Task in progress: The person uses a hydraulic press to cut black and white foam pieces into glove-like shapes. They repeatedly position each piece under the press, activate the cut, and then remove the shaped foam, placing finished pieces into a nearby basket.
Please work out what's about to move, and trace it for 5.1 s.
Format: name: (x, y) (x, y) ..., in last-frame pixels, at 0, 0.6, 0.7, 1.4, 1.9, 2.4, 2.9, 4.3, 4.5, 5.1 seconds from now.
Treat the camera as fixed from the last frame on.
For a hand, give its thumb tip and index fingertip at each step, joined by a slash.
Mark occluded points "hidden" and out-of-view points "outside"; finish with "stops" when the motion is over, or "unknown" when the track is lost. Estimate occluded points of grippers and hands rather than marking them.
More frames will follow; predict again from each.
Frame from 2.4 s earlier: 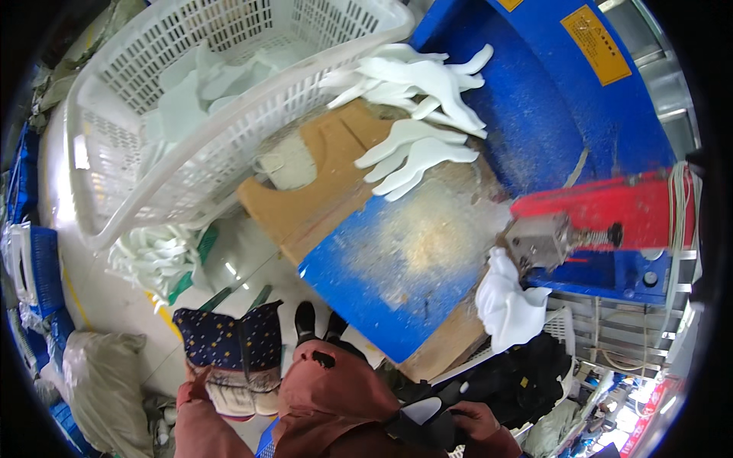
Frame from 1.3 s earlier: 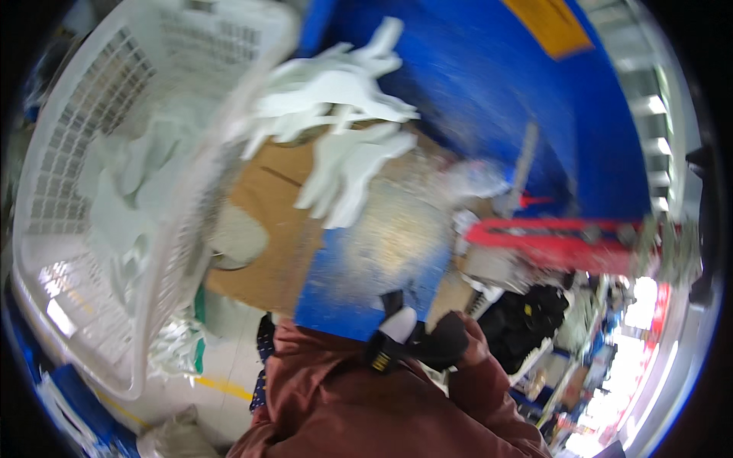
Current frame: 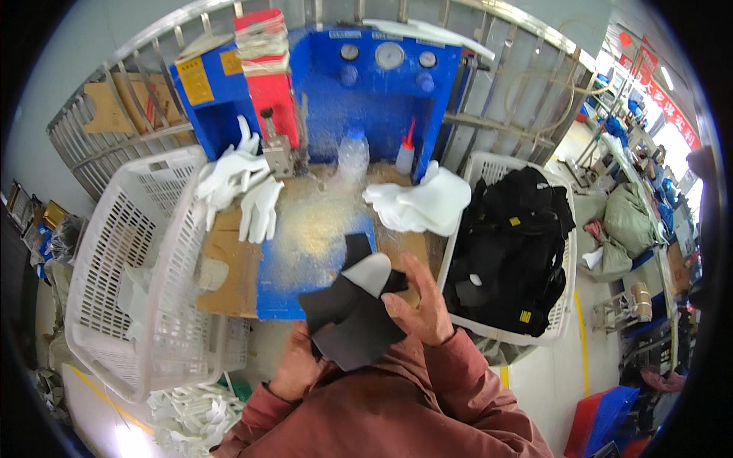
black fabric shoe upper with white foam pad: (353, 309) (367, 304) (362, 316) (364, 319) (352, 291) (348, 272) (325, 261) (319, 219) (322, 216) (330, 209)
left hand: (337, 348)/(336, 326) (261, 215)/(257, 207) (263, 165)/(253, 159) (275, 119)/(257, 131) (277, 113)/(251, 129) (290, 262)/(280, 252) (305, 296)/(305, 285) (303, 246)/(301, 230) (305, 244)/(304, 229) (305, 242)/(307, 231)
right hand: (391, 299)/(408, 258) (396, 285)/(391, 281) (391, 292)/(386, 288) (388, 294)/(383, 289) (381, 265)/(378, 263) (377, 249)/(372, 243) (339, 231)/(338, 225) (323, 182)/(325, 179) (327, 177)/(327, 174) (337, 172)/(337, 172)

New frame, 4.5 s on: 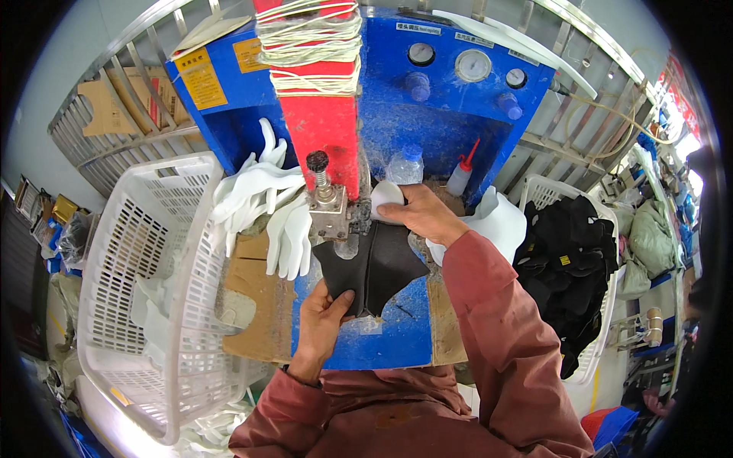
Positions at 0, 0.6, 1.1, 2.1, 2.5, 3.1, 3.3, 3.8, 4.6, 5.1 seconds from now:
black fabric shoe upper with white foam pad: (371, 259) (380, 249) (378, 238) (380, 234) (389, 223) (386, 252) (377, 268) (371, 284) (359, 292) (327, 271)
left hand: (350, 293)/(349, 273) (349, 287)/(351, 272) (328, 272)/(334, 255) (324, 252)/(325, 235) (327, 245)/(328, 230) (302, 269)/(303, 254) (331, 327)/(335, 310) (317, 320)/(314, 316) (332, 315)/(335, 305) (300, 293)/(299, 275)
right hand: (378, 210)/(375, 202) (392, 206)/(389, 202) (395, 196)/(392, 192) (402, 194)/(398, 188) (407, 186)/(404, 180) (408, 216)/(405, 214) (405, 242)/(401, 235) (410, 265)/(406, 257) (394, 270)/(393, 261) (375, 251)/(370, 246)

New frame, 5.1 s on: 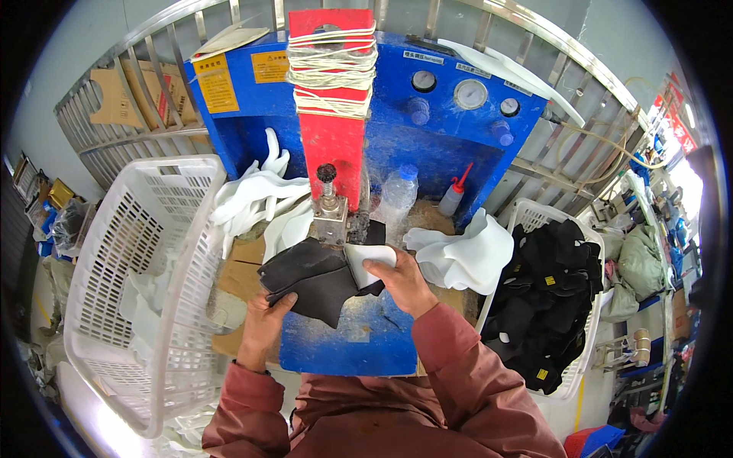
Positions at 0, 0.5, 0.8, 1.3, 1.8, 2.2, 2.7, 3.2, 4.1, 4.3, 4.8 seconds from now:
black fabric shoe upper with white foam pad: (321, 278) (320, 274) (313, 265) (316, 255) (338, 268) (356, 276) (355, 276) (353, 271) (345, 263) (339, 263) (349, 271)
left hand: (293, 298)/(293, 281) (292, 290)/(292, 277) (289, 274)/(290, 260) (292, 255)/(297, 244) (297, 249)/(305, 268) (305, 195)/(301, 167) (328, 171)/(318, 149) (333, 168)/(321, 147) (283, 272)/(286, 268) (281, 276)/(284, 271) (340, 180)/(305, 187)
right hand: (367, 263)/(362, 258) (369, 261)/(365, 257) (362, 250)/(360, 245) (369, 236)/(363, 230) (380, 250)/(377, 244) (396, 266)/(391, 257) (396, 266)/(389, 260) (394, 261)/(389, 254) (387, 246)/(383, 238) (381, 234)/(376, 234) (387, 247)/(382, 241)

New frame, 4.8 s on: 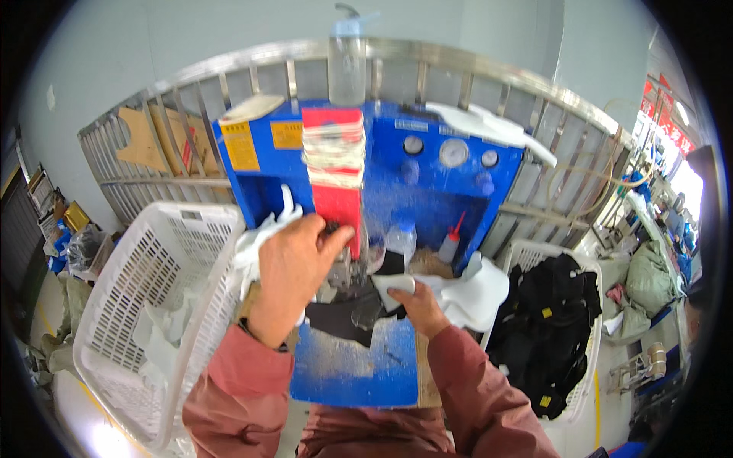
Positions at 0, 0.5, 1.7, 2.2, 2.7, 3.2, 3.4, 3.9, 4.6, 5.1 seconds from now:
black fabric shoe upper with white foam pad: (355, 313) (350, 309) (333, 296) (339, 295) (366, 295) (387, 300) (395, 302) (393, 317) (395, 327) (392, 307)
left hand: (344, 234)/(316, 239) (339, 228)/(318, 235) (287, 299)/(289, 295) (292, 290)/(295, 287) (310, 293)/(315, 292) (329, 303)/(335, 302) (336, 307)/(344, 306) (338, 327)/(344, 324) (341, 338)/(345, 333) (337, 313)/(342, 310)
right hand: (389, 291)/(384, 287) (385, 288)/(379, 286) (374, 270)/(369, 263) (380, 269)/(376, 260) (400, 280)/(395, 273) (418, 290)/(414, 282) (424, 293)/(421, 285) (427, 302)/(422, 295) (433, 312)/(426, 306) (428, 295)/(424, 289)

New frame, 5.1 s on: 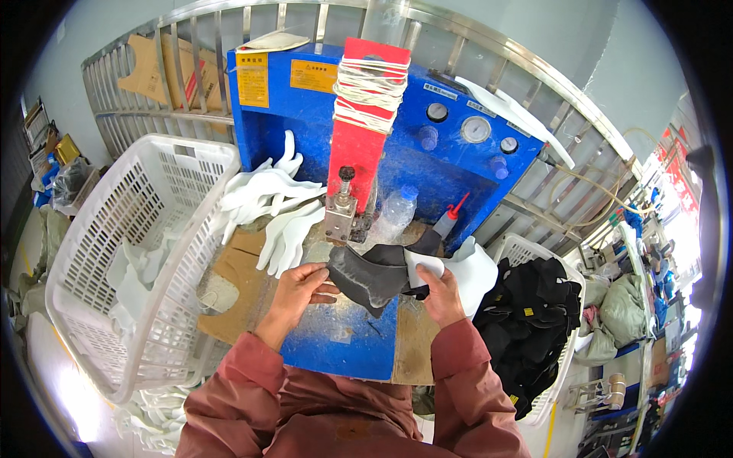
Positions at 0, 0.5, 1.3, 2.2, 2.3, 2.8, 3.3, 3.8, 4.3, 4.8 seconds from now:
black fabric shoe upper with white foam pad: (379, 275) (382, 283) (403, 314) (437, 388) (452, 406) outside outside outside outside outside
left hand: (325, 271)/(329, 269) (327, 280)/(332, 276) (340, 337)/(348, 331) (378, 379)/(384, 374) (385, 383)/(392, 378) (410, 399)/(415, 397) (408, 404)/(411, 400) (404, 401)/(407, 398) (403, 400)/(405, 395) (404, 408)/(404, 403)
right hand: (420, 268)/(416, 261) (423, 275)/(419, 267) (456, 321)/(451, 314) (491, 413)/(486, 405) (501, 433)/(498, 427) outside outside outside outside outside

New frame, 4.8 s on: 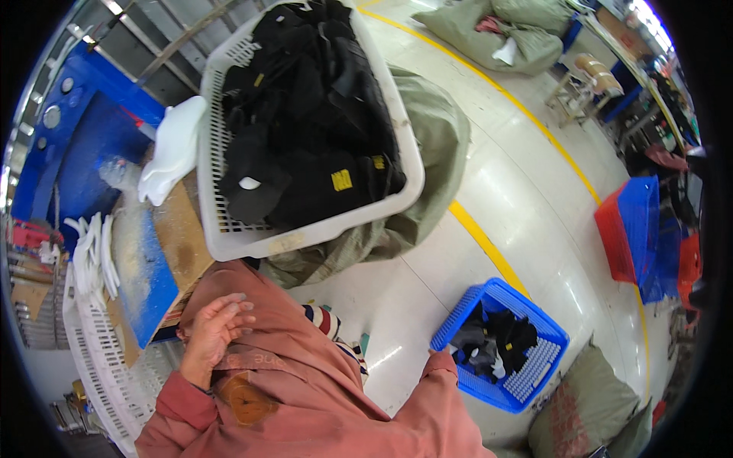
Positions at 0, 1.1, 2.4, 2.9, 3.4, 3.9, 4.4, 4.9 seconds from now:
black fabric shoe upper with white foam pad: (470, 338) (408, 287) (408, 287) (408, 287) hidden hidden hidden hidden
blue plastic basket: (500, 346) (376, 327) stops
white plastic basket of black fabric pieces: (307, 124) (307, 124) (325, 110) (351, 121) (334, 125) (354, 106) (552, 189) (479, 292)
left hand: (232, 305)/(240, 296) (208, 317)/(216, 305) (201, 364)/(202, 356) (180, 351)/(181, 342) (285, 244)/(287, 234) (292, 217)/(291, 205) (387, 281)/(383, 220) (274, 278)/(280, 257)
right hand: (430, 366)/(433, 349) (365, 328)/(367, 325) (354, 196)/(362, 202) (416, 209)/(422, 208) (397, 236)/(414, 225) (431, 231)/(459, 203) (508, 360)/(522, 341) (425, 357)/(425, 357)

